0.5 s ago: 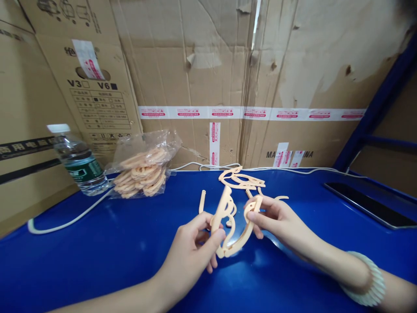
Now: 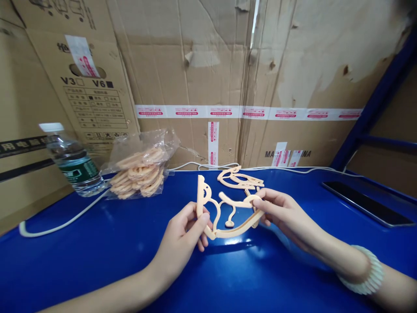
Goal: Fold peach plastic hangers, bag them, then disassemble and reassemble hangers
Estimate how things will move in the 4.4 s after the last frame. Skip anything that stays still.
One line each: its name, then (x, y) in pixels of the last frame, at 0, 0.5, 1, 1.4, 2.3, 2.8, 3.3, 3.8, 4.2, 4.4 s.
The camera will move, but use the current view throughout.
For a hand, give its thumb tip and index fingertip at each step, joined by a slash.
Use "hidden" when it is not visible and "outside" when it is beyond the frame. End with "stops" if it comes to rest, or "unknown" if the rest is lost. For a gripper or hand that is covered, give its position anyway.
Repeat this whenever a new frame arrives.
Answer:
peach folding hanger: (227, 217) (234, 231) (223, 262) (220, 276) (209, 251) (208, 251) (209, 252) (216, 247) (222, 240) (224, 242)
small peach hanger extension: hidden hidden (271, 230) (290, 280) (275, 198) (270, 198) (268, 203) (264, 205) stops
curved peach hanger arm: hidden hidden hidden hidden hidden hidden hidden hidden (231, 219) (248, 218)
left hand: (212, 213)/(209, 223) (228, 240)/(223, 246) (234, 242)/(231, 258) (234, 240)/(225, 264) (222, 215)/(227, 218) (222, 217)/(227, 218) (223, 220)/(228, 219) (218, 213)/(228, 210) (229, 227)/(234, 226) (226, 221)/(228, 226)
right hand: (252, 200)/(255, 207) (246, 220)/(246, 215) (246, 236)/(237, 241) (250, 260)/(240, 271) (271, 202)/(269, 180) (265, 201)/(271, 195) (274, 212)/(272, 204) (237, 297)/(224, 294) (242, 269)/(234, 272) (243, 254)/(238, 259)

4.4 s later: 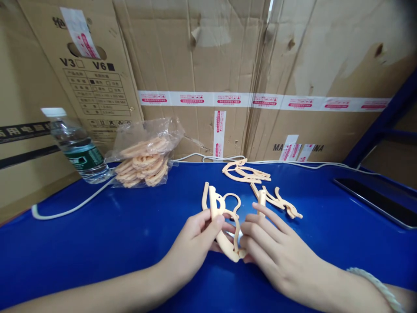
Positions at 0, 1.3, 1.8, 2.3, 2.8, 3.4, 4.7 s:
peach folding hanger: (229, 235) (218, 225) (219, 226) (218, 226) (212, 221) (217, 221) (222, 231)
small peach hanger extension: (275, 199) hidden (275, 199) (271, 193) (276, 194) (283, 195) (283, 195)
curved peach hanger arm: (260, 213) (252, 198) (258, 199) stops
left hand: (233, 213)/(234, 219) (225, 204)/(226, 213) (225, 205)/(225, 213) (226, 204)/(225, 213) (219, 202)/(220, 199) (222, 206)/(220, 225) (218, 223)/(232, 215)
right hand: (249, 248)/(243, 251) (252, 222)/(245, 219) (269, 198)/(265, 193) (270, 196)/(279, 197) (253, 217)/(247, 203) (247, 257)/(226, 242) (240, 224)/(235, 239)

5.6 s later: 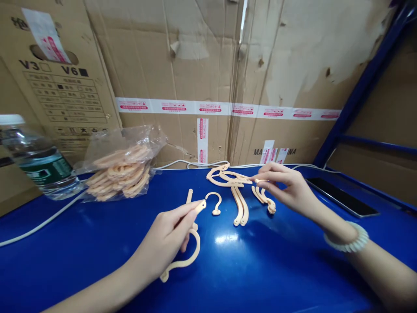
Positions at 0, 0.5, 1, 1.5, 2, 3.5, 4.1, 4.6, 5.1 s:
peach folding hanger: (186, 239) (187, 232) (197, 237) (191, 233) (170, 223) (172, 215) (173, 208) (187, 196) (189, 197)
small peach hanger extension: (255, 181) (255, 198) (251, 200) (251, 200) (251, 200) (251, 200) (251, 200) (251, 200) (256, 198)
peach hanger hook: (191, 252) (202, 227) (219, 222) (233, 242) (232, 238) (216, 202) stops
left hand: (202, 210)/(208, 205) (188, 197)/(189, 197) (198, 207)/(195, 203) (220, 259)/(219, 262) (213, 260)/(212, 267) (175, 224)/(187, 230) (198, 231)/(199, 227) (195, 220)/(198, 221) (195, 220)/(196, 221)
right hand: (257, 184)/(252, 188) (268, 199)/(259, 211) (224, 267)/(217, 254) (222, 270)/(230, 262) (221, 267)/(229, 266) (212, 207)/(211, 209) (233, 225)/(222, 214) (239, 219)/(233, 220) (269, 220)/(253, 204)

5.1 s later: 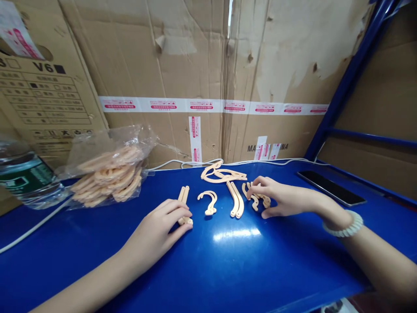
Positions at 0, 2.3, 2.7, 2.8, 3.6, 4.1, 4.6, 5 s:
peach folding hanger: (182, 198) (154, 228) stops
peach folding hanger: (214, 172) (214, 172) (214, 172) (214, 172) (211, 176) (211, 175) (212, 188) (214, 211)
right hand: (264, 216)/(248, 201) (255, 178)/(259, 177) (252, 177)/(255, 177) (247, 175)/(249, 176) (216, 188)/(203, 168) (215, 182)/(206, 173) unknown

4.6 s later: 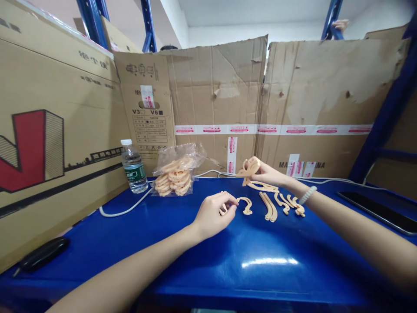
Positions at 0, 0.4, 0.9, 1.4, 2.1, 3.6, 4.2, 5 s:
peach folding hanger: (250, 190) (258, 200) (250, 220) (251, 209) (254, 205) (236, 230) (239, 228) (239, 222)
small peach hanger extension: hidden hidden hidden hidden (281, 191) (292, 183) (294, 191) (287, 197)
left hand: (234, 206)/(237, 208) (238, 191)/(238, 194) (247, 217)/(250, 213) (240, 201)/(239, 207) (249, 213)/(245, 217) (250, 215)/(247, 229) (245, 210)/(248, 214) (235, 201)/(245, 204)

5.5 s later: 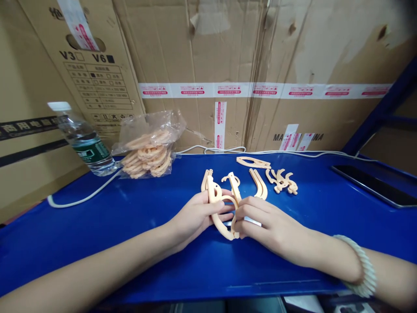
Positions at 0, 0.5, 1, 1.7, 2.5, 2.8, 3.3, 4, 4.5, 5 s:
peach folding hanger: (223, 209) (222, 199) (220, 204) (217, 202) (221, 205) (225, 196) (225, 197) (219, 211) (221, 216) (221, 219)
curved peach hanger arm: (237, 197) (277, 181) (269, 161) (253, 181) (257, 180) stops
left hand: (232, 203)/(234, 194) (233, 193)/(238, 201) (219, 188)/(227, 200) (218, 188)/(225, 201) (227, 196)/(227, 191) (228, 195)/(233, 194) (226, 195)/(233, 193) (224, 205)/(233, 195) (226, 207)/(221, 215) (230, 209)/(221, 218)
right hand: (241, 227)/(241, 235) (260, 201)/(253, 212) (261, 179)/(256, 183) (258, 202)/(250, 193) (248, 224)/(235, 218) (253, 212)/(237, 190) (254, 200)/(239, 189) (241, 201)/(234, 207) (238, 207)/(243, 226) (238, 214)/(251, 234)

